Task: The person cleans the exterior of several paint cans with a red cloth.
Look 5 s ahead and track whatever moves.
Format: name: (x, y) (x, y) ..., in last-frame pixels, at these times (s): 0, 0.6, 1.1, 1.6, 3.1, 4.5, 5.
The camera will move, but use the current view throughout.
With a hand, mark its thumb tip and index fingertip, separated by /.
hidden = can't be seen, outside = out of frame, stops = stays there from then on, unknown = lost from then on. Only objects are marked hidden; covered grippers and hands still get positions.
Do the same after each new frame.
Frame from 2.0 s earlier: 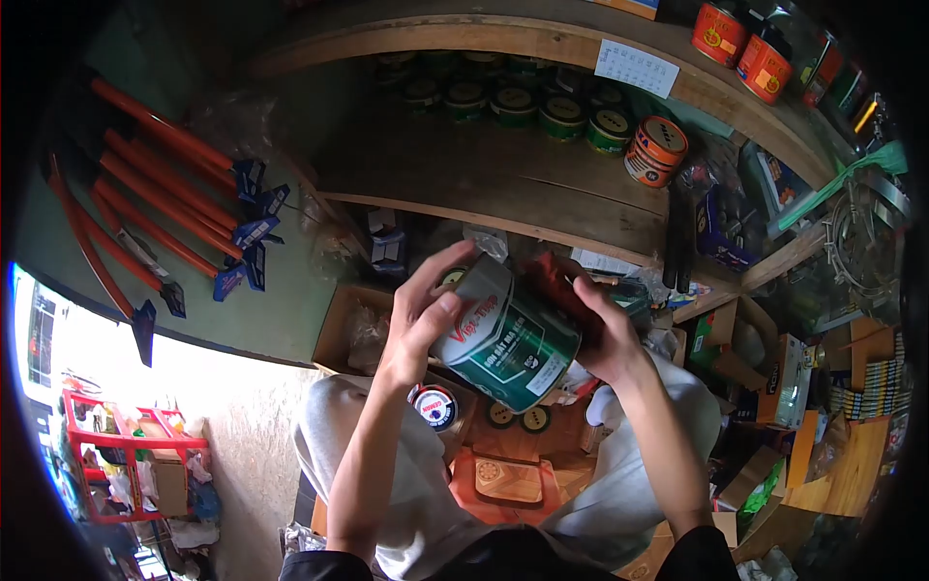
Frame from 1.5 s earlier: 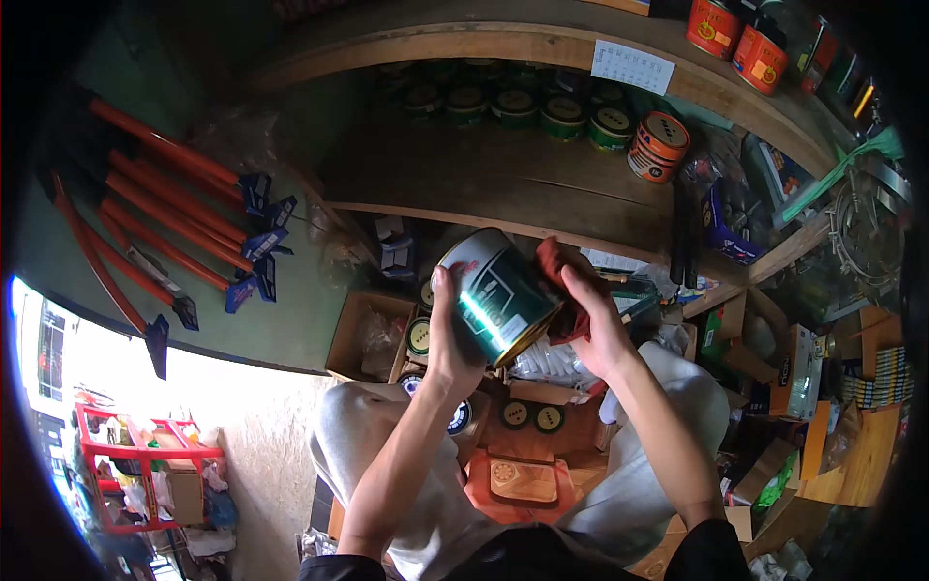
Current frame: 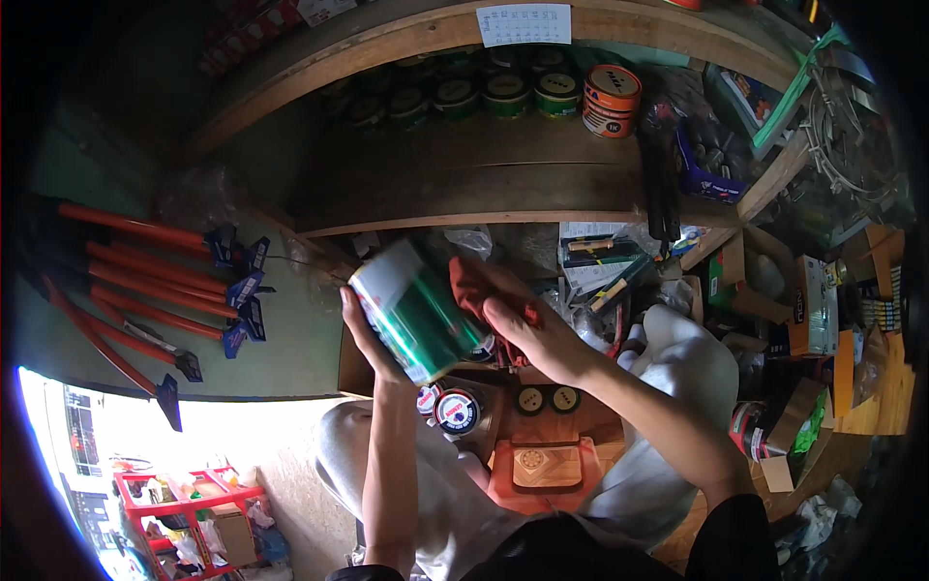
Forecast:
large green and silver paint can: (415, 309) (442, 326) (438, 320) (412, 298) (430, 306) (419, 292) (433, 306)
red cloth: (489, 302) (514, 321) (460, 339) (468, 299) (461, 312) (472, 303) (491, 284)
left hand: (340, 290)/(400, 256) (340, 308)/(398, 251) (371, 282)/(438, 263) (340, 283)/(402, 253) (352, 285)/(413, 261) (345, 280)/(407, 255) (353, 285)/(418, 257)
right hand: (481, 304)/(461, 259) (502, 277)/(468, 271) (450, 337)/(425, 285) (464, 307)/(464, 252) (455, 333)/(440, 267) (464, 327)/(456, 260) (481, 282)/(470, 241)

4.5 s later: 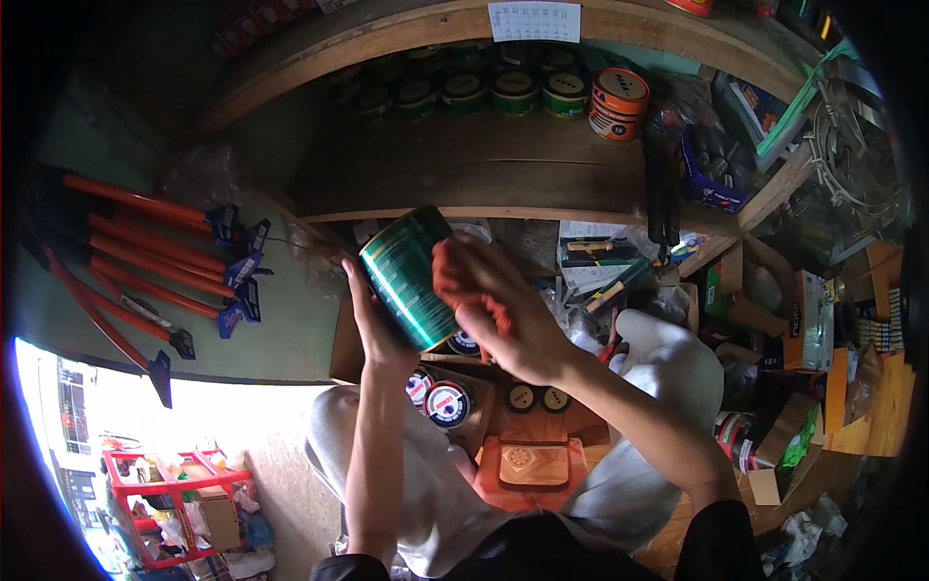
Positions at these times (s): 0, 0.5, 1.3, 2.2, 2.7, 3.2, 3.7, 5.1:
large green and silver paint can: (415, 279) (429, 293) (401, 278) (430, 302) (415, 290) (436, 299) (409, 284) (461, 301)
red cloth: (467, 290) (487, 274) (485, 281) (477, 289) (495, 288) (466, 296) (460, 291) (497, 229)
left hand: (343, 262)/(406, 242) (350, 267)/(417, 244) (323, 275)/(381, 237) (360, 270)/(427, 256) (336, 275)/(390, 248) (361, 271)/(431, 251) (345, 270)/(403, 242) (372, 270)/(434, 250)
right hand: (458, 314)/(453, 248) (477, 271)/(469, 231) (477, 274)/(457, 255) (467, 290)/(464, 228) (478, 300)/(471, 265) (452, 308)/(449, 236) (453, 310)/(460, 236) (488, 238)/(469, 215)

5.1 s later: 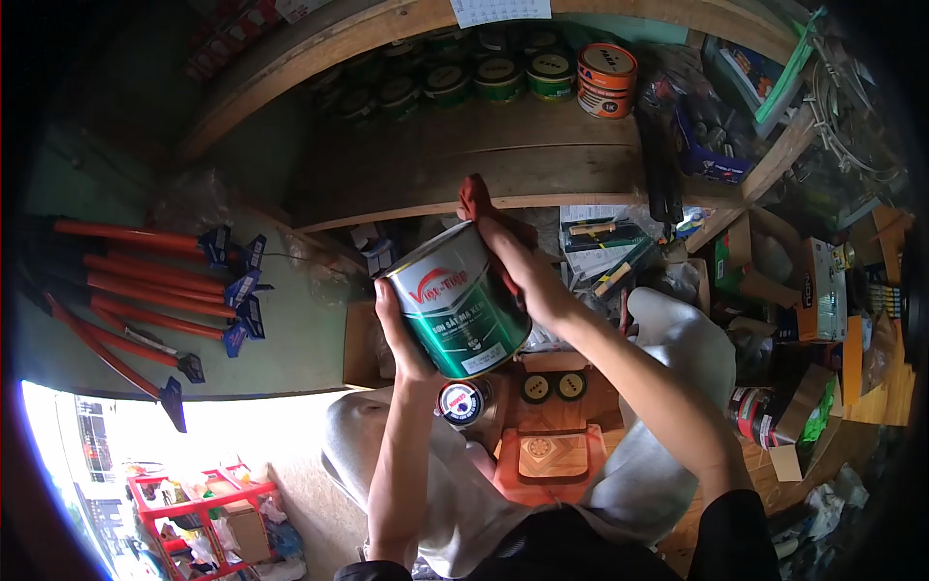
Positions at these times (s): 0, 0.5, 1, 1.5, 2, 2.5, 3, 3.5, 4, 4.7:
large green and silver paint can: (457, 302) (449, 305) (423, 282) (443, 300) (421, 303) (394, 290) (446, 308) (426, 306) (419, 295) (430, 295)
red cloth: (486, 225) (491, 237) (494, 270) (472, 247) (455, 275) (462, 273) (479, 243) (462, 288) (489, 280) (488, 261)
left hand: (361, 280)/(425, 252) (350, 289)/(417, 255) (332, 277)/(383, 248) (374, 277)/(430, 252) (349, 283)/(407, 253) (328, 292)/(376, 255) (357, 283)/(419, 259) (346, 283)/(415, 250) (338, 283)/(398, 248) (358, 280)/(415, 243)
right hand: (477, 236)/(456, 213) (489, 231)/(478, 261) (485, 245)/(463, 255) (454, 259)/(443, 205) (448, 285)/(428, 226) (443, 285)/(428, 261) (456, 251)/(439, 218) (458, 308)/(443, 241) (475, 280)/(463, 283) (470, 259)/(473, 281)

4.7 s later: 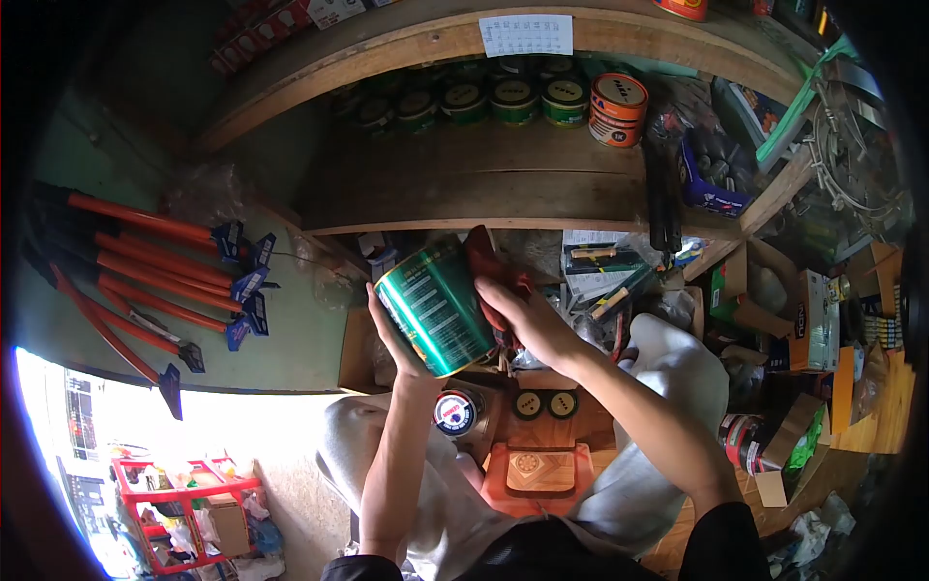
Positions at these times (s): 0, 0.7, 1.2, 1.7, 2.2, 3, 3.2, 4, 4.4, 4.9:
large green and silver paint can: (437, 306) (449, 313) (426, 303) (441, 315) (436, 301) (464, 312) (436, 306) (402, 276) (419, 275) (413, 272)
red cloth: (495, 279) (475, 314) (494, 307) (504, 300) (462, 319) (500, 247) (491, 275) (453, 290) (425, 324) (465, 282)
left hand: (369, 287)/(426, 256) (385, 288)/(448, 266) (366, 289)/(426, 261) (360, 286)/(423, 267) (379, 275)/(440, 265) (390, 282)/(451, 266) (369, 293)/(428, 264) (341, 284)/(405, 245) (356, 287)/(416, 258) (357, 281)/(420, 245)
right hand: (479, 276)/(480, 297) (462, 340)/(450, 274) (479, 298)/(465, 280) (491, 279)/(472, 287) (461, 340)/(456, 269) (491, 236)/(476, 253) (484, 273)/(469, 273) (447, 319)/(433, 283) (422, 342)/(418, 307) (446, 306)/(455, 273)

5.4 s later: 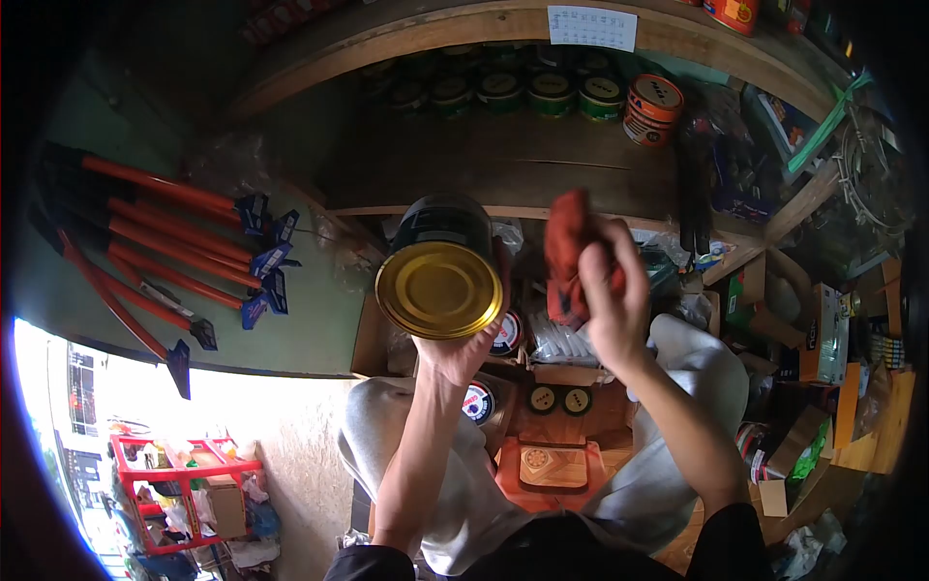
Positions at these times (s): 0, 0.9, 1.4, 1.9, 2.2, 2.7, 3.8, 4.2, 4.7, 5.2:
large green and silver paint can: (440, 270) (547, 320) (517, 330) (478, 301) (506, 314) (490, 320) (524, 357) (568, 369) (559, 411) (560, 399)
red cloth: (576, 259) (597, 233) (490, 280) (445, 318) (463, 247) (642, 229) (579, 443) (579, 443) hidden hidden
left hand: (400, 268)/(455, 237) (559, 387)/(465, 264) (545, 376)/(455, 264) (530, 361)/(415, 256) (539, 368)/(417, 261) (526, 388)/(397, 265) (547, 405)/(514, 314) (446, 343)/(424, 309) (388, 312)/(372, 290) (397, 311)/(384, 292)
right hand: (576, 254)/(571, 226) (584, 251)/(592, 211) (494, 303)/(504, 266) (465, 335)/(464, 291) (487, 285)/(480, 248) (628, 215)/(631, 185) (545, 411)/(529, 288) (592, 411)/(584, 331) (565, 432)/(563, 388) (555, 422)/(559, 377)

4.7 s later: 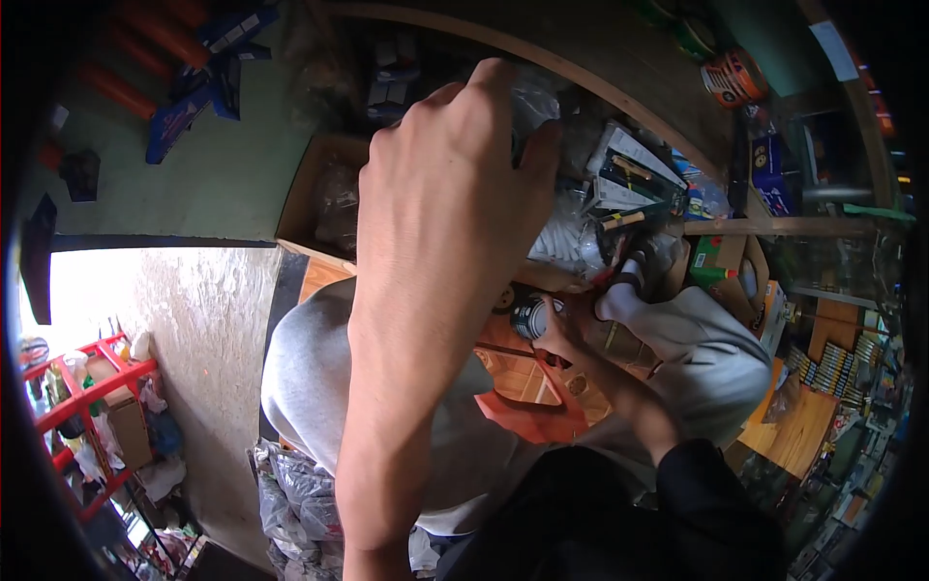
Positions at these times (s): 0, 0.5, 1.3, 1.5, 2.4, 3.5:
red cloth: hidden hidden (823, 247) (872, 269) (896, 324) outside
left hand: (547, 133)/(509, 86) (541, 139)/(509, 99) (716, 209)/(668, 172) (703, 180)/(663, 159) (727, 195)/(712, 174) outside
right hand: (537, 341)/(543, 292) (520, 327)/(535, 278) (729, 164)/(698, 158) (729, 178)/(687, 150) (761, 251)/(730, 194) (618, 82)/(619, 57)

